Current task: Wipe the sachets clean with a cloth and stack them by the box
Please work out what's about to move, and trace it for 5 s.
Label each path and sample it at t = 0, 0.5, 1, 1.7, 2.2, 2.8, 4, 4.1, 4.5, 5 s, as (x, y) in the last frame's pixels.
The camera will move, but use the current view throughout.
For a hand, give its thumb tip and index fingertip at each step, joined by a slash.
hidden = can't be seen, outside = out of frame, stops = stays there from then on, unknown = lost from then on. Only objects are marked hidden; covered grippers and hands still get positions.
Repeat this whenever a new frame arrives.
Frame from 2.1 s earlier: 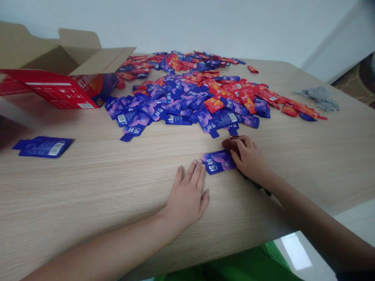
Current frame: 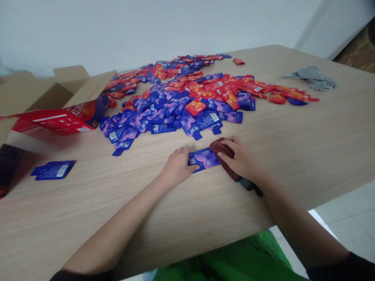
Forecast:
brown and grey cloth: (227, 158) (234, 157) (206, 155) (218, 155) (189, 161) (222, 156) (205, 159) (192, 162) (215, 154) (209, 154)
purple sachet: (202, 160) (211, 165) (196, 172) stops
left hand: (196, 164)/(192, 155) (202, 182)/(203, 163) (193, 193)/(195, 173) stops
right hand: (222, 151)/(219, 145) (225, 150)/(224, 143) (202, 155)/(199, 146) (214, 156)/(213, 148) (185, 167)/(183, 159) (216, 154)/(215, 146) (202, 161)/(199, 153) (190, 168)/(188, 161) (209, 158)/(209, 149) (205, 152)/(202, 143)

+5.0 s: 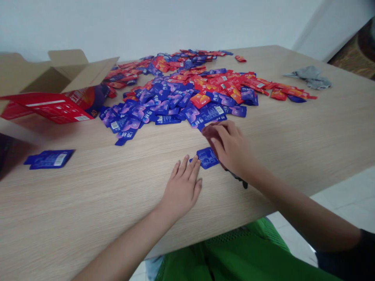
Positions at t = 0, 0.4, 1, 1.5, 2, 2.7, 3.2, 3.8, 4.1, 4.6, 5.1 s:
brown and grey cloth: (217, 144) (209, 145) (222, 143) (209, 144) (216, 143) (224, 143) (195, 149) (229, 144) (201, 146) (220, 143) (214, 144)
right hand: (213, 140)/(210, 133) (203, 150)/(202, 143) (215, 139)/(214, 134) (204, 149)/(204, 142) (211, 139)/(208, 134) (219, 143)/(218, 137) (192, 152)/(190, 146) (223, 139)/(221, 133) (200, 145)/(197, 140) (214, 145)/(214, 139) (211, 139)/(208, 133)

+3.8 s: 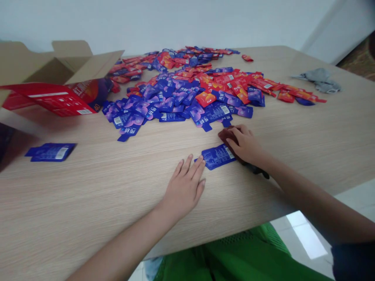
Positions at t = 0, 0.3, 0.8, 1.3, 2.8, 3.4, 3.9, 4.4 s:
brown and grey cloth: (234, 144) (206, 145) (225, 143) (220, 143) (213, 144) (226, 140) (210, 145) (234, 144)
right hand: (229, 139)/(227, 133) (206, 144)/(202, 138) (220, 145)/(219, 138) (217, 139)/(214, 132) (208, 150)/(207, 143) (223, 136)/(220, 130) (205, 149)/(204, 143) (226, 142)/(226, 135)

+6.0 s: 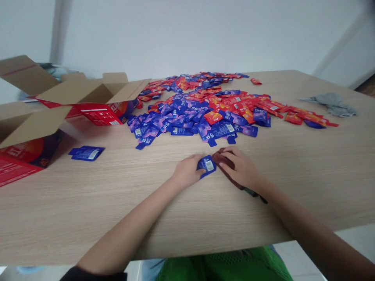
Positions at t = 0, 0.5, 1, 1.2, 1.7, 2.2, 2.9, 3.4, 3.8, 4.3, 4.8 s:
brown and grey cloth: (230, 167) (172, 168) (160, 166) (186, 167) (219, 160) (221, 165) (231, 169) (200, 168) (188, 167) (187, 160) (190, 157)
purple sachet: (204, 166) (109, 166) (94, 158) (90, 160) stops
purple sachet: (206, 133) (206, 133) (206, 133) (206, 133) (204, 128) (195, 158) (201, 174) (194, 177) (198, 166) stops
left hand: (204, 170)/(204, 159) (102, 174)/(114, 163) (93, 161)/(99, 155) (127, 146)/(132, 141) (215, 134)/(209, 125) (190, 172)/(202, 157) (207, 185)/(210, 165) (180, 192)/(183, 174) (184, 193)/(182, 176) (193, 192)/(186, 173) (193, 188)/(186, 170)
right hand: (221, 163)/(217, 157) (167, 175)/(165, 170) (155, 167)/(153, 163) (178, 158)/(174, 157) (213, 157)/(209, 152) (214, 164)/(209, 159) (223, 164)/(218, 158) (196, 163)/(193, 155) (182, 170)/(181, 163) (182, 163)/(182, 157) (182, 161)/(183, 155)

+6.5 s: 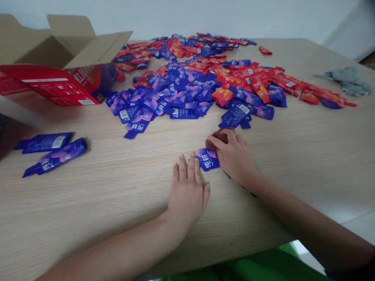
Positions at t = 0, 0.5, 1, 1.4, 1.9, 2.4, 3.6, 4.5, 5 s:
brown and grey cloth: (221, 146) (222, 146) (209, 145) (232, 147) (202, 146) (236, 143) (235, 149) (228, 146) (204, 146)
right hand: (218, 148)/(209, 140) (216, 141)/(208, 134) (205, 150)/(202, 140) (226, 144)/(224, 133) (196, 154)/(193, 145) (229, 143)/(229, 136) (228, 142)/(225, 134) (223, 145)/(219, 138) (198, 153)/(194, 146)

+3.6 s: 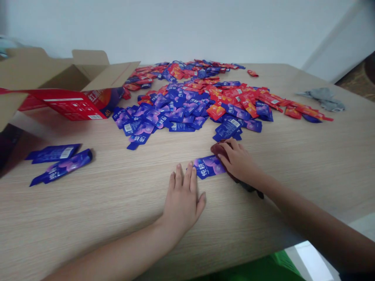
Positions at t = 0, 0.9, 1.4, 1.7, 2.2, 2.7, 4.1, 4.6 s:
brown and grey cloth: (227, 158) (221, 156) (200, 156) (211, 155) (224, 158) (200, 155) (214, 152) (225, 151)
right hand: (221, 153)/(219, 145) (216, 155)/(213, 149) (194, 163)/(191, 156) (206, 158)/(203, 151) (215, 152)/(212, 147) (195, 162)/(192, 154) (208, 157)/(206, 148) (219, 146)/(216, 139)

